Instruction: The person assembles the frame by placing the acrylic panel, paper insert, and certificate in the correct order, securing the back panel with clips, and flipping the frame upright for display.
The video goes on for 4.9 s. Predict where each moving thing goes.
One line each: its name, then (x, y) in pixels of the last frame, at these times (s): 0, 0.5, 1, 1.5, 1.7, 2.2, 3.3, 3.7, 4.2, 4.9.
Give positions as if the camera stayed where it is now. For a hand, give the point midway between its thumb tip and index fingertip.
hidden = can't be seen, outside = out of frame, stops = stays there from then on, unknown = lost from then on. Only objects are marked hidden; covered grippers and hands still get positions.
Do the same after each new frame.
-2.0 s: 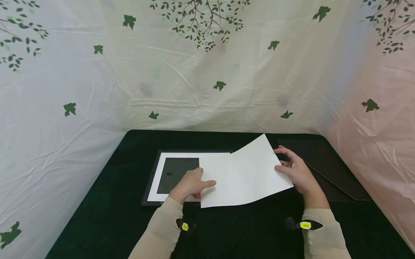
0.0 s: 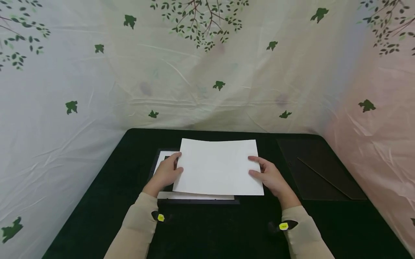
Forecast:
white paper sheet: (218, 167) (208, 172) (201, 172) (199, 173) (199, 174) (199, 174) (199, 173) (197, 172) (197, 170) (195, 174)
left hand: (183, 160) (175, 167) (167, 170) (165, 174) (166, 173) (174, 178) (171, 176) unknown
right hand: (248, 164) (239, 165) (235, 169) (235, 171) (235, 171) (236, 173) (238, 170) (238, 170) (237, 170) (232, 173)

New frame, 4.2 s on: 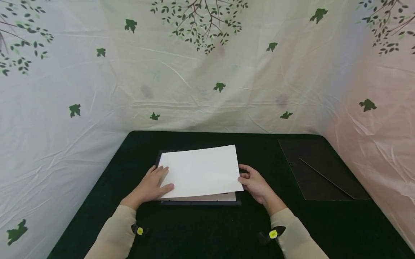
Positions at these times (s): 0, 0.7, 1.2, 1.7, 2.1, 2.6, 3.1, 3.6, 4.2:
white paper sheet: (199, 172) (196, 176) (195, 175) (195, 175) (197, 175) (209, 172) stops
black picture frame: (195, 203) (195, 203) (195, 203) (195, 203) (196, 202) (208, 199) (210, 199) (209, 173) (209, 173)
right hand: (239, 171) (234, 174) (232, 175) (232, 178) (233, 179) (245, 177) (245, 178) (257, 173) (319, 169)

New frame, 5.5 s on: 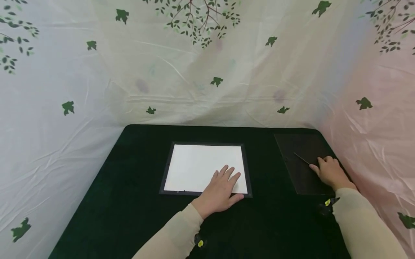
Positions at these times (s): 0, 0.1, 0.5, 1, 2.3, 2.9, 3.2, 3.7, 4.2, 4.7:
black back panel with stand: (311, 163) (311, 163) (311, 161) (289, 162) (258, 153) (238, 135) (232, 132) (231, 133) (240, 124) (241, 128)
right hand: (314, 161) (315, 160) (318, 157) (297, 155) (271, 153) (262, 145) (256, 143) (247, 153) (250, 147) (238, 151)

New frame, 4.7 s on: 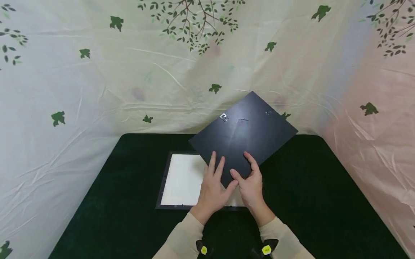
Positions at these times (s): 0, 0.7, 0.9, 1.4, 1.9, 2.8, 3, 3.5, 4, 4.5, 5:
black back panel with stand: (242, 137) (240, 140) (237, 141) (233, 149) (230, 157) (222, 163) (219, 165) (213, 172) stops
left hand: (231, 169) (219, 165) (214, 164) (205, 164) (204, 170) (198, 172) (194, 176) (189, 180) stops
right hand: (239, 160) (254, 153) (269, 148) (279, 148) (264, 159) (252, 164) (250, 163) (241, 169) (237, 172) stops

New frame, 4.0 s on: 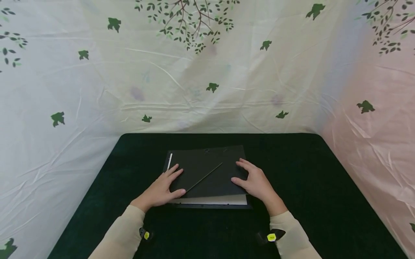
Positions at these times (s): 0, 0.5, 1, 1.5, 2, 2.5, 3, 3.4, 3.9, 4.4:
right hand: (234, 170) (233, 171) (233, 172) (231, 172) (229, 174) (229, 177) (231, 178) stops

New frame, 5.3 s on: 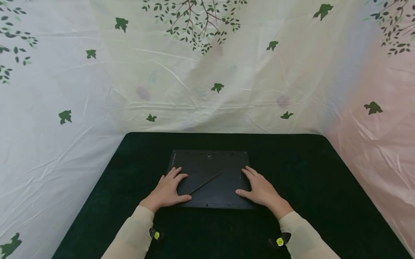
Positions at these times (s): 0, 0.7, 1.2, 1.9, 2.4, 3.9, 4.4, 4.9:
left hand: (191, 186) (196, 192) (196, 192) unknown
right hand: (240, 180) (246, 189) (251, 194) (252, 191) (251, 189) (250, 187) (249, 187) (235, 197)

